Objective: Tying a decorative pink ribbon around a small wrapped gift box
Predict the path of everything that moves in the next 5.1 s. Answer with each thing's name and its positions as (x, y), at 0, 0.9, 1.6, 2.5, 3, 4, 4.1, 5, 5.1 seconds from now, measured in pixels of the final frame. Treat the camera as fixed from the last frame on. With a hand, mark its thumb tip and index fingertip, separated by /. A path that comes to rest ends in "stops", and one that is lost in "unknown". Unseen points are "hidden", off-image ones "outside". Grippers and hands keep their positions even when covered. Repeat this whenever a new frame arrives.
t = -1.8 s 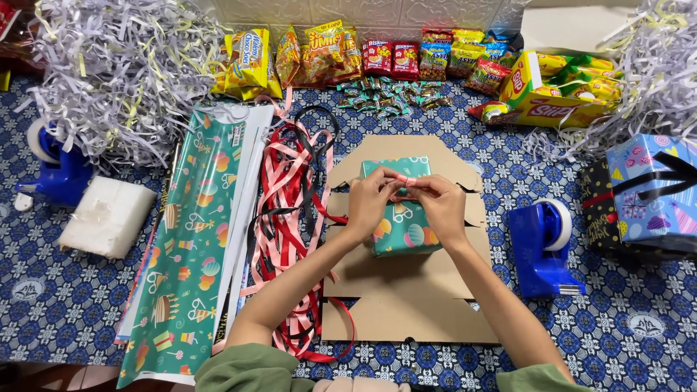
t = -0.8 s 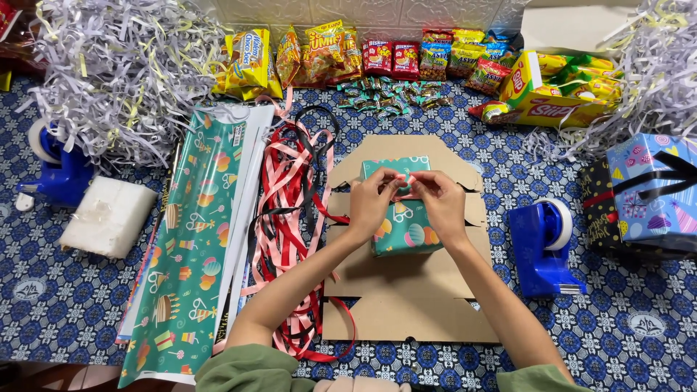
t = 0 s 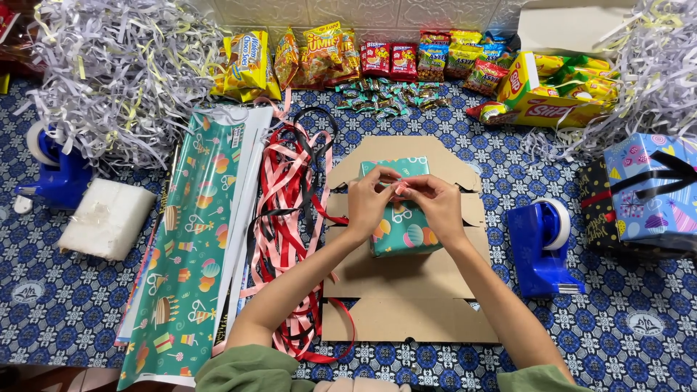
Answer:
left hand: (402, 183)/(400, 177) (410, 184)/(404, 178) (406, 178)/(393, 175) (404, 196)/(404, 192) (400, 192)/(403, 173) (405, 194)/(408, 191) (410, 200)/(409, 195) (400, 178)/(394, 177) (397, 179)/(392, 179)
right hand: (398, 190)/(401, 178) (404, 187)/(406, 183) (403, 190)/(406, 186) (405, 188)/(408, 184) (406, 187)/(410, 183) (410, 187)/(411, 182) (411, 186)/(412, 182) (422, 182)/(423, 182) (422, 183)/(423, 184)

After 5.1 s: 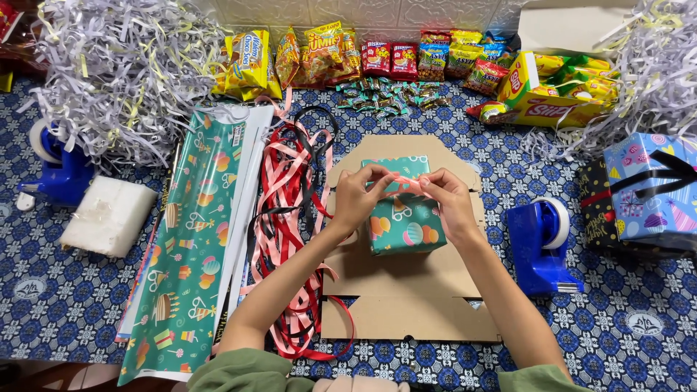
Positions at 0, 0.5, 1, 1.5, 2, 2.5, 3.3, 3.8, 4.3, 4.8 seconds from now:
pink gift ribbon: (406, 185) (399, 191) (395, 198) (393, 197) (408, 200) (407, 201) (409, 203) (412, 202) (413, 204) (416, 207)
left hand: (396, 177)/(390, 178) (378, 185)/(375, 189) (362, 189)/(358, 193) (362, 190)/(357, 193) (387, 211)/(372, 202) (392, 211)/(386, 207) (401, 205)/(399, 196) (396, 191)/(409, 181) (395, 183)/(407, 174) (410, 195)/(413, 185)
right hand: (421, 181)/(421, 182) (417, 193)/(421, 194) (420, 205)/(427, 205) (424, 204)/(428, 203) (435, 181)/(433, 179) (428, 189)/(428, 186) (407, 213)/(406, 208) (425, 221)/(415, 220) (426, 220)/(411, 220) (418, 229)/(416, 228)

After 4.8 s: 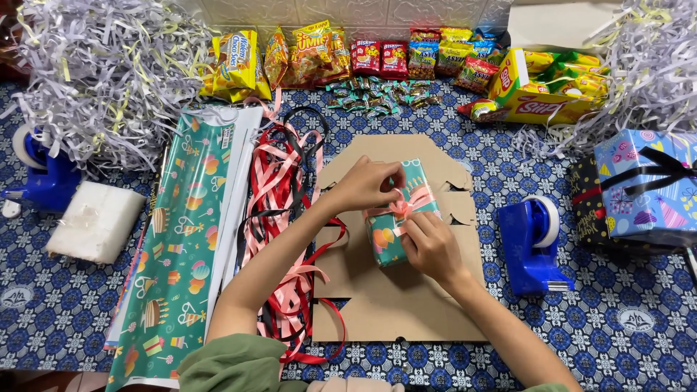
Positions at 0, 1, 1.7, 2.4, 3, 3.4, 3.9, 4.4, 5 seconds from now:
left hand: (398, 196)/(401, 185) (393, 182)/(397, 185) (389, 181)/(393, 179) (391, 179)/(394, 175) (393, 179)/(396, 175) (394, 178)/(397, 174) (392, 177)/(398, 174) (393, 181)/(395, 173) (378, 190)/(393, 173)
right hand: (406, 230)/(404, 229) (423, 225)/(421, 210) (420, 239)/(416, 229) (424, 232)/(418, 232) (423, 230)/(420, 236) (422, 234)/(422, 241) (421, 234)/(416, 229) (418, 238)/(415, 220) (412, 218)/(418, 226)

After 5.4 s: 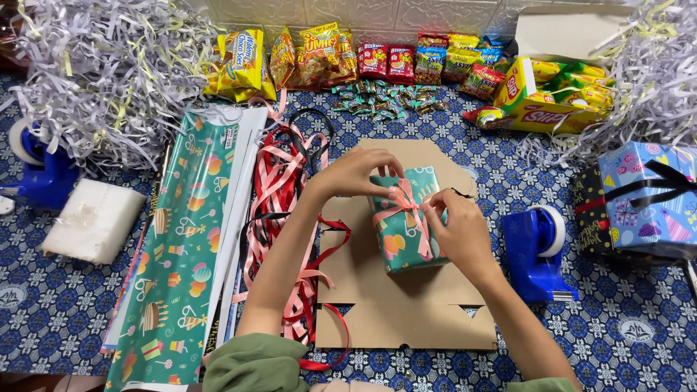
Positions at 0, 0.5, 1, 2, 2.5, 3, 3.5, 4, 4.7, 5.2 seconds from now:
left hand: (395, 199)/(400, 177) (398, 218)/(396, 196) (397, 228)/(390, 210) (394, 196)/(401, 187) (391, 198)/(399, 191) (397, 198)/(396, 202) (406, 229)/(402, 194) (401, 231)/(400, 196) (396, 240)/(393, 195) (403, 247)/(398, 197)
right hand: (421, 207)/(431, 207) (412, 216)/(417, 221) (416, 215)/(423, 227) (419, 206)/(422, 210) (416, 207)/(421, 202) (420, 211)/(426, 208) (422, 225)/(422, 216) (418, 227)/(421, 199) (418, 231)/(421, 189) (427, 235)/(421, 190)

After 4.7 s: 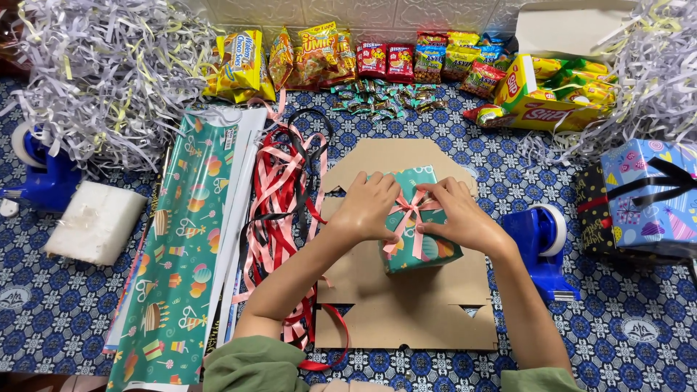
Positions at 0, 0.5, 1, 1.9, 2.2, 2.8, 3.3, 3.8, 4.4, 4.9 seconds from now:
left hand: (396, 240)/(392, 195) (402, 247)/(397, 196) (397, 233)/(393, 192) (396, 196)/(404, 184) (395, 192)/(405, 176) (394, 183)/(404, 171) (391, 188)/(409, 184) (393, 193)/(413, 186) (389, 186)/(417, 181) (389, 188)/(416, 182)
right hand: (417, 230)/(420, 188) (426, 234)/(420, 189) (422, 245)/(420, 189) (420, 217)/(410, 186) (414, 219)/(407, 209) (395, 240)/(397, 213) (395, 244)/(396, 218) (399, 250)/(396, 218) stops

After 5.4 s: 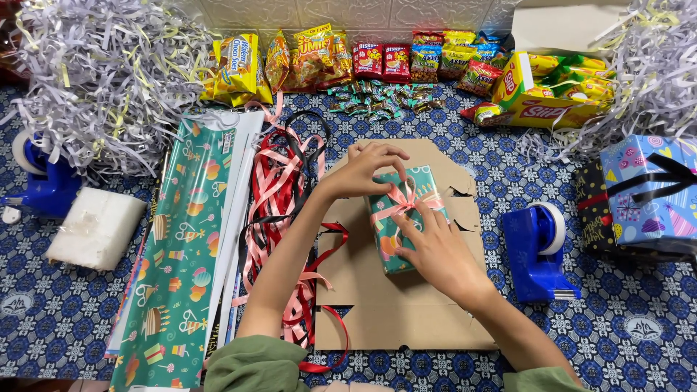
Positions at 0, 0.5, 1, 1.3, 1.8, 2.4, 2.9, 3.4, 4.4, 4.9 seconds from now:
small teal wrapped gift box: (408, 219) (409, 218) (410, 218) (411, 218) (409, 218) (409, 218) (413, 219) (412, 220) (577, 177) outside
pink gift ribbon: (408, 205) (410, 207) (410, 206) (410, 204) (408, 200) (407, 204) (411, 205) (410, 206) (590, 152) outside
left hand: (392, 188)/(403, 180) (393, 188)/(402, 173) (387, 222)/(400, 186) (386, 209)/(392, 185) (392, 184)/(390, 178) (397, 172)/(398, 166) (343, 145)/(335, 133) (364, 226)/(356, 205) (500, 185)/(513, 145) outside
right hand: (394, 247)/(395, 217) (403, 253)/(398, 214) (435, 231)/(428, 198) (437, 220)/(439, 212) (394, 245)/(396, 247) (409, 273)/(450, 214) (467, 223)/(457, 203) (470, 225)/(453, 206) (652, 212)/(627, 170) outside

